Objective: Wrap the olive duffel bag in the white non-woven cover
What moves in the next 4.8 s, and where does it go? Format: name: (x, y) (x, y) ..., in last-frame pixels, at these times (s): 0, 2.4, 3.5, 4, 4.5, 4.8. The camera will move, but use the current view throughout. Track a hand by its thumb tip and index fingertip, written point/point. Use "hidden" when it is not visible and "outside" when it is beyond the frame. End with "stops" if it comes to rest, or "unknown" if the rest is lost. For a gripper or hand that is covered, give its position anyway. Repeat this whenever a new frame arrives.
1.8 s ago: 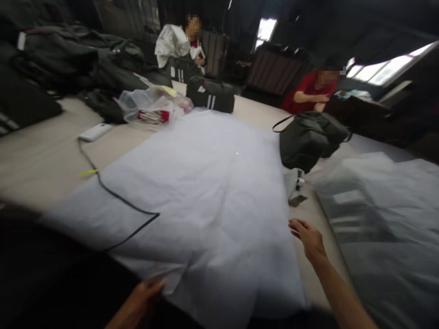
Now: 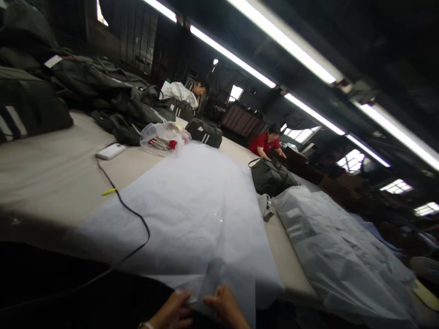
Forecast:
white non-woven cover sheet: (192, 224) (183, 145) stops
olive duffel bag with white stripes: (270, 178) hidden (204, 163) (213, 173) (208, 171) (207, 170)

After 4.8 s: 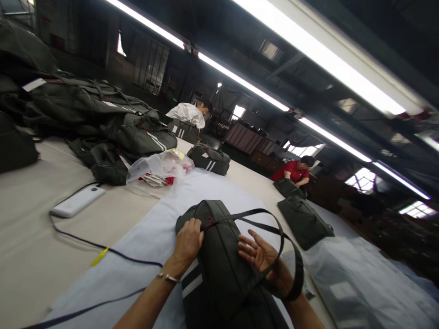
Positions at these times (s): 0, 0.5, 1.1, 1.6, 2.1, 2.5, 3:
olive duffel bag with white stripes: (223, 270) (220, 267) (223, 261) (226, 258) (228, 257) (226, 256) (224, 259)
left hand: (199, 232)/(202, 228) (210, 217)/(211, 221) (214, 218)/(216, 210) (275, 227)/(276, 223) (281, 232)/(281, 224) (272, 234)/(282, 233) (272, 231)/(286, 226)
right hand: (253, 234)/(247, 231) (250, 239)/(243, 239) (274, 232)/(260, 230) (284, 226)/(272, 223) (263, 234)/(273, 241) (261, 234)/(267, 247) (262, 239)/(264, 252)

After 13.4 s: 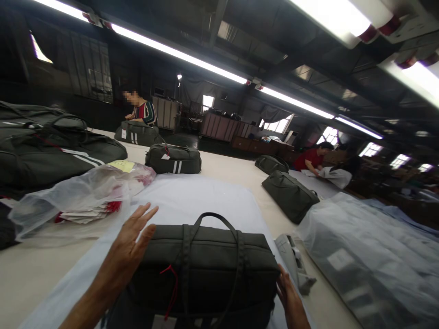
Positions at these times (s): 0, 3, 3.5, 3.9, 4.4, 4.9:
white non-woven cover sheet: (195, 208) (184, 228) (187, 220) (190, 209) (207, 203) (215, 227)
olive duffel bag with white stripes: (199, 274) hidden hidden (193, 308) stops
right hand: (287, 273)/(277, 263) (220, 191)/(222, 190) (223, 182)/(223, 182) (227, 178)/(227, 179) (244, 225)/(241, 230) (267, 283)/(256, 285)

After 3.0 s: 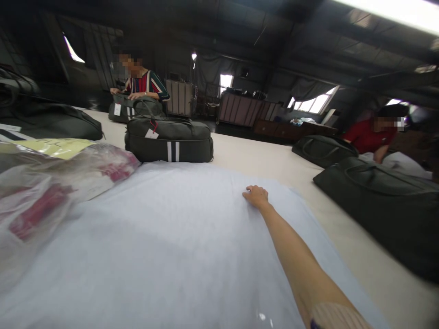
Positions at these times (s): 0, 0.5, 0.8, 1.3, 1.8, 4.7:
white non-woven cover sheet: (178, 260) (179, 254) (155, 275) hidden hidden hidden
right hand: (244, 193)/(246, 189) (250, 179)/(250, 179) (274, 177)/(273, 179) unknown

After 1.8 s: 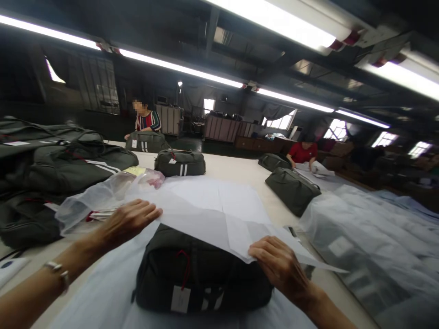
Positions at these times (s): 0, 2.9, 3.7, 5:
white non-woven cover sheet: (216, 215) (187, 246) (204, 247) (204, 267)
left hand: (154, 214)/(158, 217) (151, 187)/(159, 179) (239, 276)/(254, 255) (241, 285)/(253, 255)
right hand: (258, 254)/(250, 255) (266, 282)/(258, 281) (310, 261)/(320, 251) outside

